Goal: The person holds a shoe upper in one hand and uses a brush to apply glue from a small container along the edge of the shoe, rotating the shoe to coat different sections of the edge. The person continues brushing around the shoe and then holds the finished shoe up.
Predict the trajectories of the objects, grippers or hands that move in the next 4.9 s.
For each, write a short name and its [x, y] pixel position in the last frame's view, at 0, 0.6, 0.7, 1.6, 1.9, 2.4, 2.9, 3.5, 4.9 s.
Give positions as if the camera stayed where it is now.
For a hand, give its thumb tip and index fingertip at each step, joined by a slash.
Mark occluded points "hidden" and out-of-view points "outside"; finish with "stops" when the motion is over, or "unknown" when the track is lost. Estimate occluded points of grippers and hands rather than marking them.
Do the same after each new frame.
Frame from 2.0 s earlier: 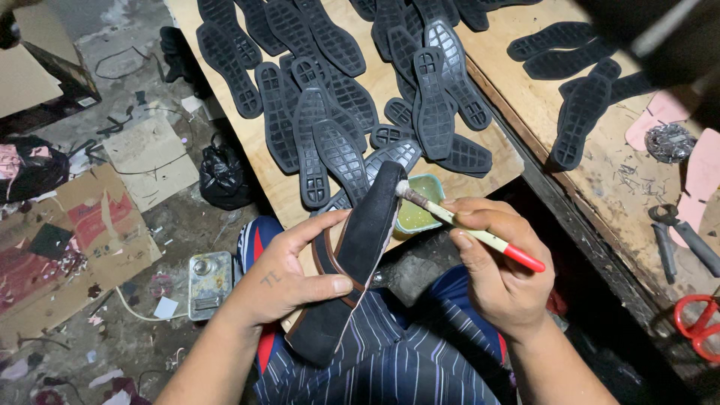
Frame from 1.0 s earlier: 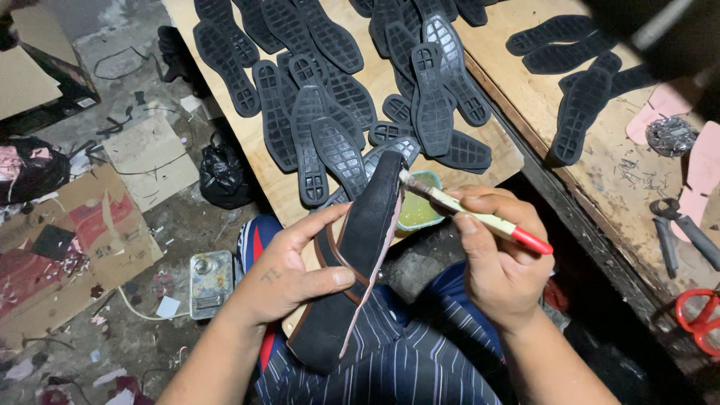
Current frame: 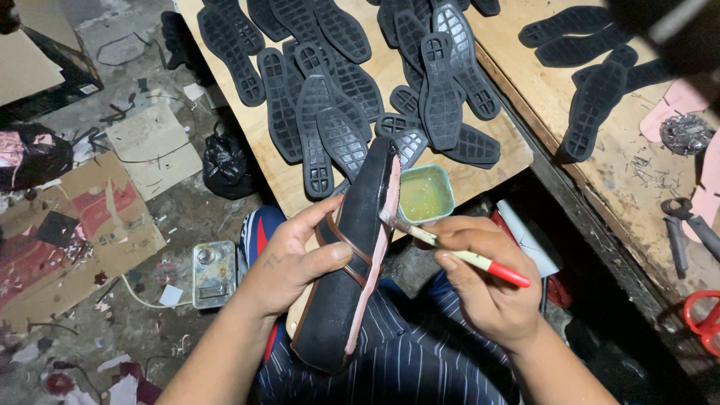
black shoe with brown strap: [350, 254] [352, 255] [352, 254] [335, 256] [345, 261] [365, 265] [361, 263] [361, 260] [357, 251]
cream glue brush with red tip: [457, 250] [458, 238] [456, 243] [466, 176] [471, 220] [486, 245] [484, 230] [478, 229] [464, 269]
left hand: [346, 251]/[356, 203] [352, 251]/[363, 206] [352, 249]/[363, 204] [300, 238]/[337, 220] [322, 253]/[351, 217] [351, 270]/[363, 215] [360, 277]/[358, 211] [362, 271]/[359, 210] [351, 256]/[348, 205]
right hand: [444, 259]/[446, 240] [447, 250]/[452, 231] [445, 252]/[449, 233] [461, 181]/[467, 171] [482, 207]/[472, 205] [474, 247]/[479, 235] [472, 237]/[479, 219] [466, 240]/[476, 223] [449, 279]/[461, 261]

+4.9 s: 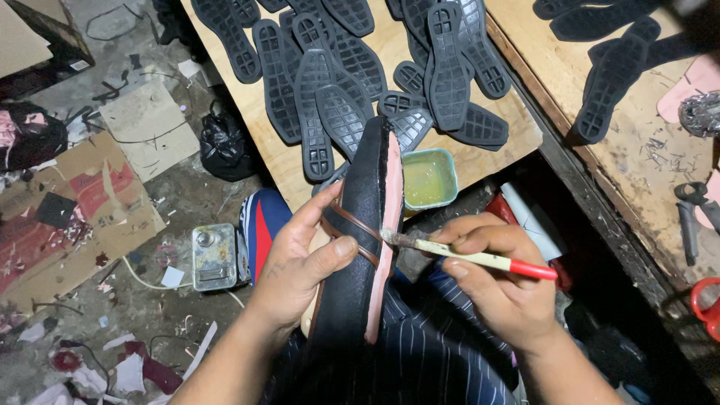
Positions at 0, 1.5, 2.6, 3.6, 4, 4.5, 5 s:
black shoe with brown strap: [358, 236] [359, 220] [360, 226] [318, 212] [348, 213] [372, 210] [372, 209]
cream glue brush with red tip: [469, 255] [475, 261] [470, 267] [447, 171] [488, 212] [481, 252] [492, 245]
left hand: [351, 242]/[348, 188] [351, 247]/[342, 174] [354, 239]/[351, 176] [270, 223]/[314, 211] [318, 224]/[341, 193] [354, 237]/[351, 182] [358, 241]/[348, 182]
right hand: [453, 266]/[466, 248] [440, 265]/[446, 249] [429, 263]/[440, 249] [439, 177]/[442, 166] [479, 214]/[478, 206] [455, 259]/[469, 243] [463, 252]/[473, 234]

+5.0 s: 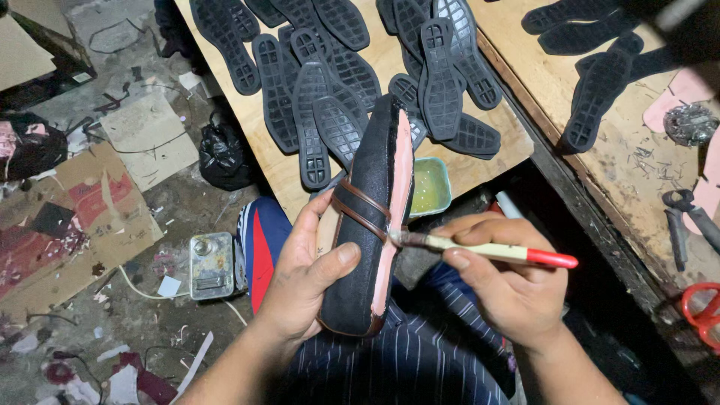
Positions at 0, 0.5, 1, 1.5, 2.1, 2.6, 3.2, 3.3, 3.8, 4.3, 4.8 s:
black shoe with brown strap: [367, 216] [364, 209] [362, 211] [361, 210] [360, 209] [363, 213] [366, 215] [363, 210] [352, 197] [356, 193] [352, 189]
cream glue brush with red tip: [484, 250] [465, 271] [471, 267] [478, 260] [472, 263] [477, 257] [473, 248] [469, 258] [449, 284] [457, 280] [453, 301]
left hand: [353, 247]/[344, 190] [356, 242]/[337, 188] [355, 242]/[336, 188] [355, 241]/[336, 189] [351, 235]/[337, 185] [359, 252]/[338, 190] [351, 245]/[344, 191] [350, 241]/[339, 188] [351, 235]/[322, 180] [352, 235]/[329, 177] [346, 226]/[326, 174]
right hand: [456, 257]/[465, 239] [431, 268]/[452, 253] [436, 268]/[454, 249] [447, 262]/[462, 244] [445, 267]/[456, 251] [449, 265]/[462, 247] [445, 252]/[454, 236] [440, 262]/[450, 244] [415, 277]/[433, 265] [422, 270]/[439, 257] [415, 297]/[433, 280]

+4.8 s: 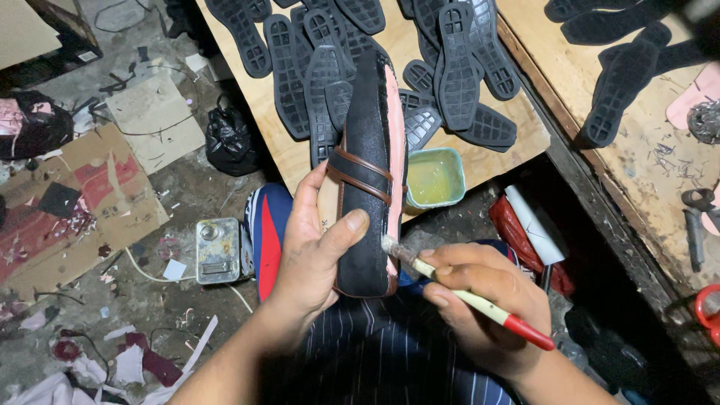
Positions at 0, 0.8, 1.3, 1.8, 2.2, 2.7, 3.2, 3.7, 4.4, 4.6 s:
black shoe with brown strap: [366, 178] [376, 177] [372, 176] [375, 181] [372, 181] [377, 185] [376, 215] [267, 257] [218, 266] [219, 265]
cream glue brush with red tip: [468, 295] [467, 276] [461, 288] [470, 277] [460, 286] [472, 289] [594, 176] [503, 195] [459, 170] [476, 175]
left hand: [360, 216]/[339, 161] [362, 205]/[354, 159] [356, 196]/[352, 160] [358, 195]/[364, 164] [356, 189]/[367, 166] [358, 195]/[367, 167] [313, 235]/[373, 179] [214, 266]/[262, 249] [137, 343]/[170, 271] [192, 318]/[179, 270]
right hand: [428, 289]/[448, 273] [433, 273]/[449, 258] [424, 291]/[439, 271] [440, 276]/[453, 261] [430, 287]/[440, 269] [436, 293]/[443, 274] [588, 183]/[584, 160] [494, 194]/[499, 178] [451, 171]/[462, 159] [469, 177]/[476, 165]

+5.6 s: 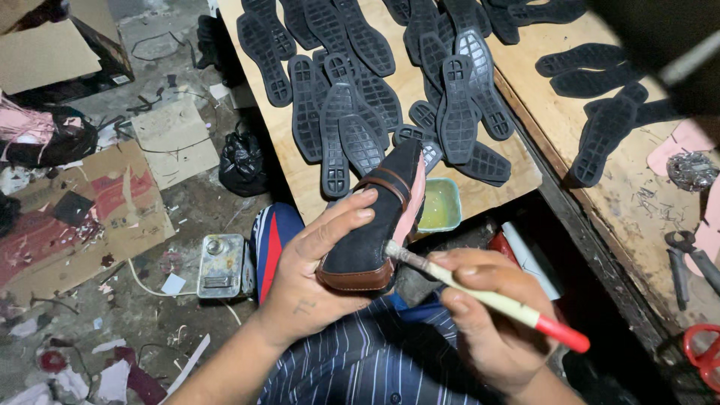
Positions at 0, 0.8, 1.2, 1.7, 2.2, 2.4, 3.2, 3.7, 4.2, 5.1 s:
black shoe with brown strap: [376, 218] [373, 214] [373, 215] [375, 237] [377, 243] [379, 248] [384, 252] [387, 254] [397, 232] [404, 221]
cream glue brush with red tip: [487, 297] [501, 283] [498, 300] [505, 298] [493, 303] [492, 311] [485, 292] [499, 284] [542, 280] [531, 227]
left hand: [376, 296]/[369, 216] [388, 293]/[380, 229] [388, 293]/[379, 221] [384, 309]/[376, 221] [386, 308]/[381, 218] [389, 303]/[384, 216] [391, 293]/[395, 221] [392, 281]/[391, 219] [381, 267]/[410, 189] [391, 205]/[406, 158]
right hand: [452, 295]/[468, 273] [466, 284]/[476, 261] [456, 300]/[470, 278] [458, 299]/[475, 275] [446, 303]/[462, 280] [442, 307]/[459, 284] [449, 291]/[459, 269] [461, 283]/[466, 269] [502, 279]/[514, 266] [492, 223]/[509, 204]

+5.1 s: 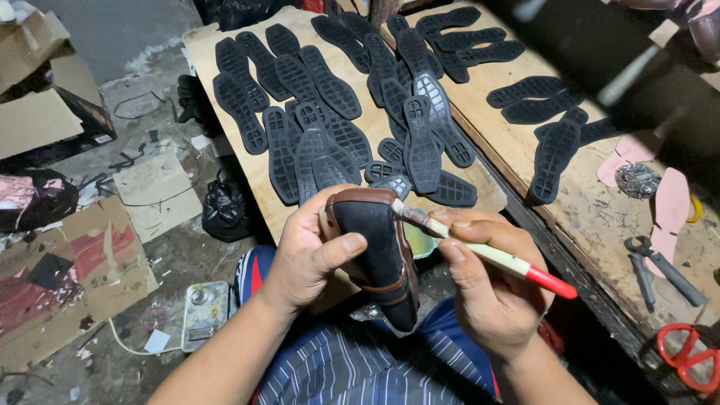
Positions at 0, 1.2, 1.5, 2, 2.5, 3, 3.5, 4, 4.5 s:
black shoe with brown strap: [372, 254] [383, 276] [385, 279] [374, 261] [341, 270] [345, 267] stops
cream glue brush with red tip: [485, 250] [458, 245] [453, 249] [492, 218] [452, 239] [445, 247] [438, 259] [441, 264] [434, 271]
left hand: [358, 241]/[370, 195] [352, 224]/[378, 195] [346, 218]/[376, 196] [327, 217]/[354, 214] [323, 243]/[344, 215] [337, 262]/[338, 213] stops
right hand: [451, 249]/[463, 230] [426, 242]/[433, 226] [425, 251]/[432, 235] [468, 228]/[474, 208] [437, 246]/[443, 226] [428, 250]/[434, 234] [421, 265]/[424, 247] [424, 270]/[425, 254] [417, 277]/[419, 260]

